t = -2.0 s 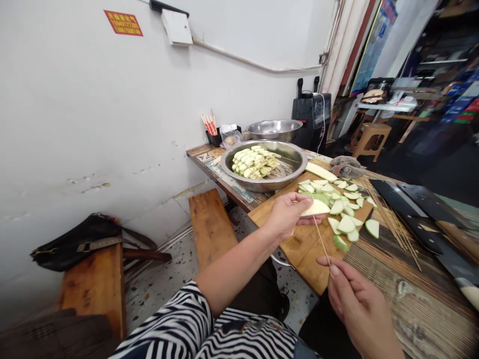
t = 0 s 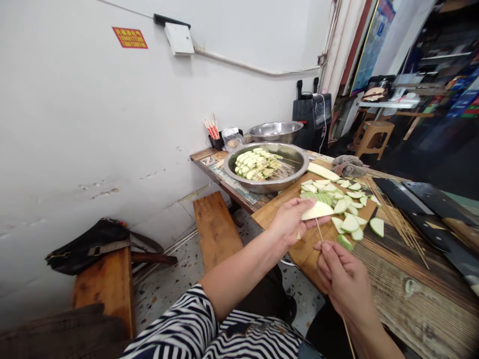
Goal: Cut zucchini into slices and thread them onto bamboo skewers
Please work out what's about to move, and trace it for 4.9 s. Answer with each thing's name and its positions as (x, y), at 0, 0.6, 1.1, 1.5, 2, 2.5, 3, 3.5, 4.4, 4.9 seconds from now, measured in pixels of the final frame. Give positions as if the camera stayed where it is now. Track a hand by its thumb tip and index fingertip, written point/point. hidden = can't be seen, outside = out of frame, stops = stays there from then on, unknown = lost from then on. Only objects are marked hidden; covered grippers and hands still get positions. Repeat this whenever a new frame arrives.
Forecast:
bamboo skewer: (323, 243) (315, 249) (327, 255) (361, 245) (335, 252) (314, 254) (313, 252) (315, 253) (316, 253) (316, 249)
half-moon zucchini slice: (317, 210) (304, 211) (329, 246) (368, 260) (347, 272) (328, 279) (327, 277) (329, 279) (329, 276) (326, 272)
half-moon zucchini slice: hidden (319, 216) (319, 216) (322, 217) (319, 212) (295, 205) (294, 205) (296, 205) (300, 209) (301, 211)
left hand: (313, 201)/(311, 204) (301, 203)/(302, 204) (329, 230)/(321, 237) (328, 225)/(317, 210) (314, 211)/(314, 209) (291, 201)/(298, 201) (291, 201)/(297, 201) (293, 201)/(299, 200) (297, 203)/(301, 204) (297, 204)/(302, 205)
right hand: (322, 245)/(313, 249) (317, 261)/(307, 262) (326, 258)/(318, 265) (366, 274)/(355, 273) (346, 287)/(335, 290) (329, 303)/(321, 304) (327, 299)/(320, 299) (328, 303)/(323, 301) (327, 293)/(322, 299) (323, 289)/(319, 293)

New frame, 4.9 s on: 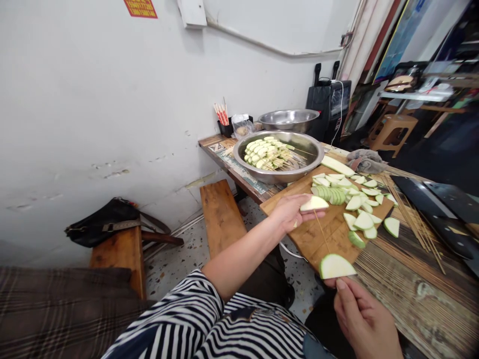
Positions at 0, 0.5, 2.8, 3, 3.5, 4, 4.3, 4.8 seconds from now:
bamboo skewer: (327, 243) (328, 247) (328, 250) (324, 249) (326, 247) (328, 245) (330, 246) (342, 249)
half-moon zucchini slice: (337, 266) (339, 273) (337, 277) (334, 276) (334, 271) (335, 265) (337, 264) (347, 264)
half-moon zucchini slice: (314, 203) (316, 206) (320, 207) (318, 207) (321, 207) (325, 217) (332, 231) (347, 246)
left hand: (310, 196)/(316, 197) (311, 198)/(315, 196) (313, 200)/(319, 199) (312, 195)/(318, 198) (315, 196)/(320, 199) (320, 206)/(325, 209) (326, 218)/(331, 221) (344, 234)/(348, 237)
right hand: (334, 283)/(327, 286) (336, 294)/(327, 294) (335, 296)/(324, 297) (330, 296)/(325, 291) (334, 289)/(323, 290) (333, 284)/(324, 283) (334, 282)/(326, 278) (348, 279)/(336, 281)

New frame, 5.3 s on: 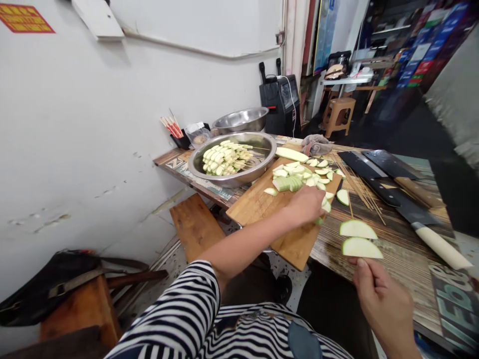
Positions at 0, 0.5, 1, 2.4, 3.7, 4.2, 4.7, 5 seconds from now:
bamboo skewer: (356, 231) (353, 232) (302, 237) (303, 235) (298, 233) (301, 231) (323, 234) (349, 241)
half-moon zucchini slice: (362, 248) (360, 250) (313, 254) (312, 250) (305, 244) (306, 242) (329, 245) (356, 255)
half-moon zucchini slice: (358, 230) (356, 230) (305, 236) (304, 232) (299, 228) (300, 226) (323, 228) (349, 235)
half-moon zucchini slice: (324, 200) (302, 196) (282, 191) (287, 193) (286, 198) (293, 206) (316, 211) (341, 217)
left hand: (326, 211)/(329, 203) (320, 197)/(320, 197) (278, 189)/(280, 189) (283, 185)/(286, 187) (282, 192)/(283, 193) (290, 199)/(291, 202) (296, 198)/(300, 198) (314, 206)/(322, 202)
right hand: (358, 260)/(351, 261) (359, 266)/(348, 265) (316, 270)/(310, 266) (312, 266)/(308, 267) (304, 260)/(301, 265) (305, 255)/(302, 259) (330, 260)/(323, 260) (356, 270)/(349, 271)

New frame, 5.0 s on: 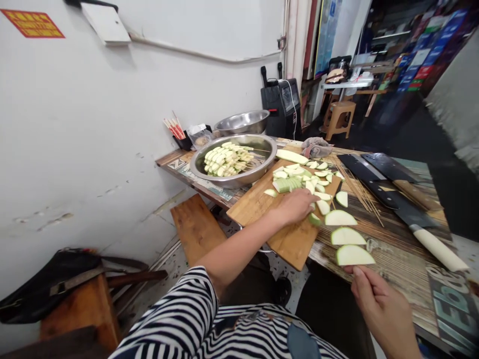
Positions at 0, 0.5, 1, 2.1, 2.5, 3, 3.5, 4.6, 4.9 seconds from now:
bamboo skewer: (347, 242) (340, 242) (310, 246) (311, 245) (310, 244) (307, 240) (302, 239) (293, 234) (293, 233)
half-moon zucchini slice: (355, 256) (348, 256) (320, 260) (321, 260) (318, 258) (315, 253) (308, 251) (298, 245) (299, 243)
half-moon zucchini slice: (347, 236) (340, 237) (311, 242) (311, 242) (310, 240) (307, 235) (301, 235) (292, 229) (292, 227)
half-moon zucchini slice: (340, 218) (333, 218) (302, 224) (303, 224) (302, 223) (298, 219) (293, 218) (287, 215) (286, 214)
half-moon zucchini slice: (312, 204) (303, 207) (285, 196) (291, 200) (294, 203) (291, 201) (288, 201) (284, 199) (284, 199)
left hand: (314, 208)/(322, 204) (304, 208)/(306, 203) (283, 193)/(285, 193) (290, 197)/(293, 198) (291, 200)/(295, 200) (289, 196)/(292, 197) (285, 195)/(288, 197) (281, 194)/(284, 196) (281, 194)/(283, 196)
right hand: (354, 271)/(347, 271) (348, 275)/(339, 273) (323, 279)/(317, 275) (321, 276)/(319, 280) (317, 272)/(316, 279) (314, 268)/(309, 268) (309, 268)/(304, 267) (299, 254)/(295, 264) (295, 256)/(297, 263)

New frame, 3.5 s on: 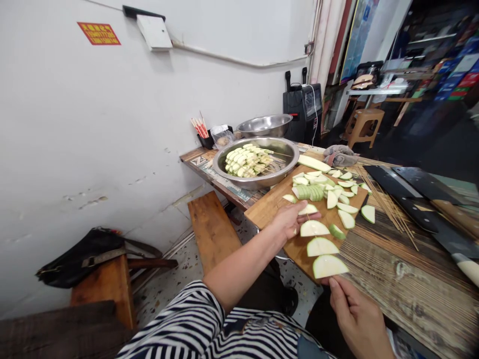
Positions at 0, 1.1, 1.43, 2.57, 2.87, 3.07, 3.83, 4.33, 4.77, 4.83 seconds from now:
bamboo skewer: (323, 251) (312, 245) (313, 244) (336, 226) (291, 175) (269, 149) hidden hidden hidden hidden
half-moon zucchini slice: (329, 266) (318, 257) (319, 256) (346, 242) (297, 180) (274, 152) hidden hidden hidden hidden
half-moon zucchini slice: (322, 247) (311, 240) (313, 238) (336, 224) (288, 172) (265, 147) hidden hidden hidden hidden
half-moon zucchini slice: (314, 228) (307, 224) (306, 223) (324, 207) (279, 165) (256, 143) hidden hidden hidden hidden
half-moon zucchini slice: (308, 209) (304, 207) (304, 207) (315, 194) (272, 159) (248, 139) hidden hidden hidden hidden
left hand: (306, 203)/(309, 206) (301, 202)/(304, 204) (301, 202)/(303, 204) (292, 197)/(297, 197) (284, 206)/(289, 201) (282, 209)/(289, 204) (279, 209)/(285, 207) (291, 209)/(289, 207) (295, 208)/(298, 204) (298, 208)/(301, 203)
right hand: (331, 284)/(323, 282) (319, 267)/(312, 277) (315, 269)/(315, 277) (348, 262)/(347, 250) unknown

